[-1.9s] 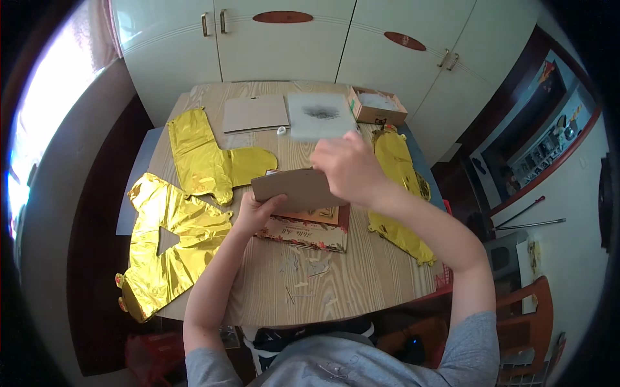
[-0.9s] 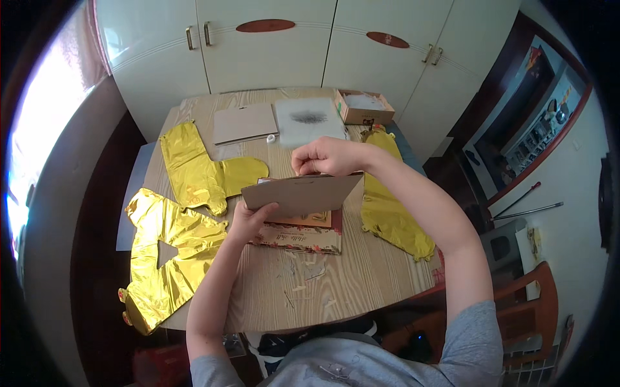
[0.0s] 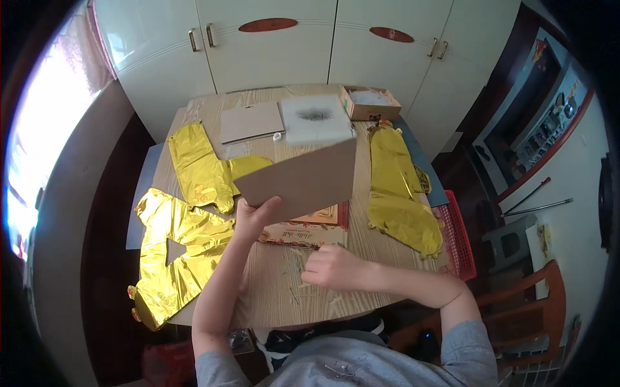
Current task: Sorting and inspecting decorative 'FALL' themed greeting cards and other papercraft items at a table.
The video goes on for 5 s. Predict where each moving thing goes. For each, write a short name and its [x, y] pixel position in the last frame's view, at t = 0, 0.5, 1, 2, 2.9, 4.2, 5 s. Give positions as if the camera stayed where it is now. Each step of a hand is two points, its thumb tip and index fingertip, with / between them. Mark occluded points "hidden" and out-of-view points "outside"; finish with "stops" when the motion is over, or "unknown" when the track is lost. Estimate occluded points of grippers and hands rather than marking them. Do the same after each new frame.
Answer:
stack of cards, plain brown backs: [302, 182] [221, 279] [327, 323] [328, 323] [328, 322] [324, 319] [322, 322]
left hand: [277, 199]/[278, 197] [198, 298]/[192, 280] [306, 330]/[303, 319] [306, 333]/[304, 320] [301, 325]/[301, 319] [302, 328]/[300, 318] [302, 332]/[303, 328]
right hand: [317, 276]/[320, 274] [322, 271]/[320, 269] [328, 288]/[325, 284] [324, 292]/[330, 295] [319, 287]/[325, 279] [316, 282]/[321, 285] [323, 284]/[324, 279]

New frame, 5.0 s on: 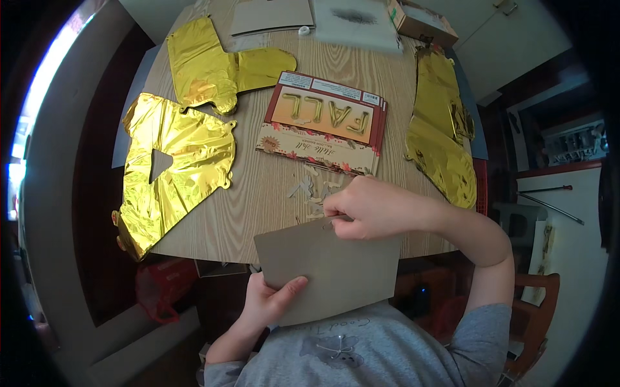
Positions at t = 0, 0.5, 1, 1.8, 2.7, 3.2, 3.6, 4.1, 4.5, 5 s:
stack of cards, plain brown backs: [329, 270] [325, 272] [331, 264] [305, 237] [197, 67] [266, 7] [271, 18] [277, 10] stops
left hand: [303, 280]/[304, 273] [300, 281]/[300, 274] [303, 276]/[302, 262] [276, 268]/[276, 249] [159, 88]/[161, 78] [241, 2]/outside [239, 18]/[231, 12] [267, 96]/[261, 85] [279, 109]/[282, 104] [279, 103]/[280, 90]
right hand: [342, 224]/[343, 217] [340, 229]/[341, 219] [330, 207]/[323, 213] [324, 290]/[314, 276] unknown

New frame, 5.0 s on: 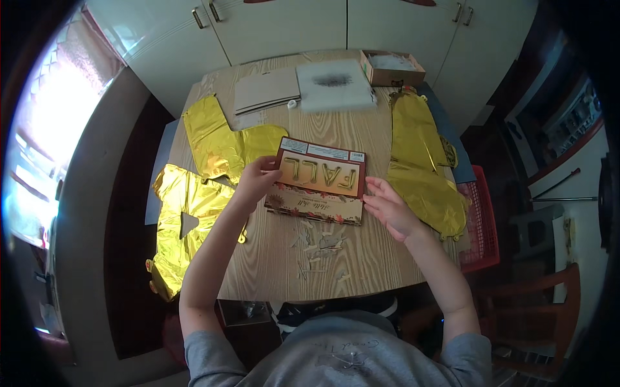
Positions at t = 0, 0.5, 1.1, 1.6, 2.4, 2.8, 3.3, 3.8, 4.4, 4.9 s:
stack of printed FALL cards: [318, 176] [323, 156] [310, 172] [282, 217] [268, 272] [283, 290] [279, 281] [284, 283] [285, 284] [257, 306]
left hand: [279, 172]/[279, 160] [279, 170]/[282, 158] [278, 194]/[277, 175] [252, 229]/[252, 209] [249, 292]/[238, 271] [265, 298]/[272, 276] [262, 295]/[265, 275] [267, 300]/[267, 277] [268, 302]/[266, 280] [241, 308]/[256, 292]
right hand: [368, 195]/[367, 178] [370, 179]/[378, 152] [349, 174]/[343, 162] [306, 199]/[287, 179] [302, 238]/[305, 233] [304, 242]/[309, 251] [316, 232]/[322, 230] [327, 238]/[319, 230] [331, 242]/[331, 238] [332, 240]/[332, 236]

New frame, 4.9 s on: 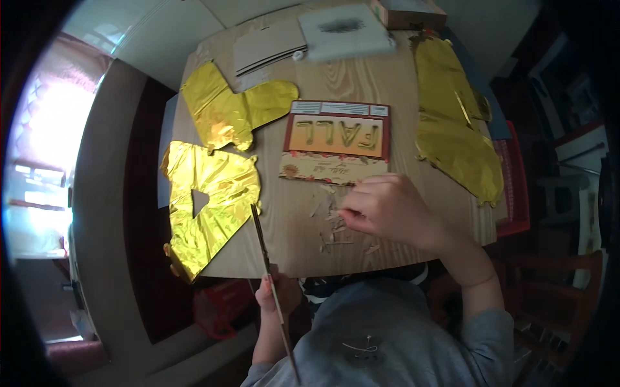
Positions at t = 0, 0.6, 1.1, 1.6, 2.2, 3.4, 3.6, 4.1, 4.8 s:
stack of printed FALL cards: [274, 285] [262, 272] [283, 244] [257, 258] [237, 258] [292, 266] [297, 271] [303, 271] [297, 267]
left hand: [257, 290]/[272, 272] [259, 280]/[286, 261] [262, 274]/[259, 244] [240, 275]/[224, 267] [236, 278]/[219, 265] [286, 293]/[285, 261] [288, 295]/[289, 264] [292, 292]/[301, 262] [288, 287]/[301, 256]
right hand: [354, 211]/[354, 206] [305, 283]/[294, 259] [335, 236]/[324, 231] [302, 233]/[296, 220] [266, 231]/[255, 221] [332, 239]/[330, 234] [330, 243]/[326, 241] [317, 232]/[325, 230] [321, 243]/[324, 239]

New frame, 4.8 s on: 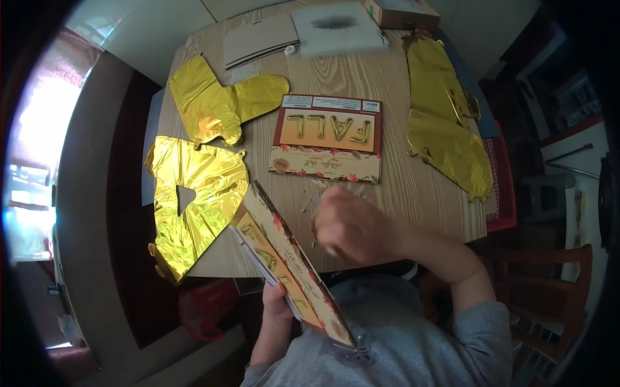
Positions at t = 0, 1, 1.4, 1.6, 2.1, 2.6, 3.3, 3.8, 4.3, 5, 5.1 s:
stack of printed FALL cards: [289, 265] [276, 241] [268, 246] [271, 244] [271, 236] [269, 249] [263, 264] [275, 254] [264, 260] [261, 250] [254, 251]
left hand: [280, 287]/[292, 254] [275, 280]/[261, 257] [277, 288]/[254, 266] [271, 285]/[256, 253] [271, 278]/[259, 249] [270, 285]/[253, 254] [279, 292]/[247, 267] [272, 286]/[265, 251] [277, 290]/[242, 275] [262, 285]/[252, 250] [255, 284]/[249, 250]
right hand: [317, 240]/[320, 235] [333, 219]/[337, 211] [325, 215]/[326, 205] [322, 223]/[324, 215] [318, 206]/[329, 201] [314, 222]/[311, 216] [326, 211]/[326, 208] [322, 266]/[323, 259] [318, 205]/[318, 197] [315, 215]/[314, 215] [313, 207]/[316, 207]

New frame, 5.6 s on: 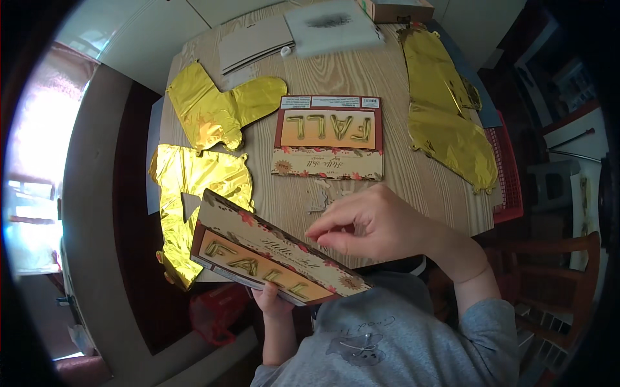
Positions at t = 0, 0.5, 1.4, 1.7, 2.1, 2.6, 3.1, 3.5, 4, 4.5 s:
stack of printed FALL cards: [266, 252] [272, 247] [290, 235] [293, 236] [302, 236] [292, 233] [288, 233] [283, 229] [271, 225] [280, 228]
left hand: [271, 286]/[261, 251] [271, 281]/[267, 248] [288, 280]/[272, 258] [287, 277]/[279, 246] [291, 278]/[290, 242] [287, 275]/[277, 245] [289, 276]/[274, 259] [288, 272]/[271, 257] [277, 271]/[262, 252] [284, 277]/[263, 257]
right hand: [327, 242]/[318, 234] [328, 237]/[327, 234] [339, 218]/[341, 208] [343, 222]/[333, 220] [357, 224]/[330, 227] [339, 226]/[326, 221] [337, 206]/[343, 199] [326, 199]/[325, 182] [332, 191]/[323, 174] [327, 204]/[329, 194]

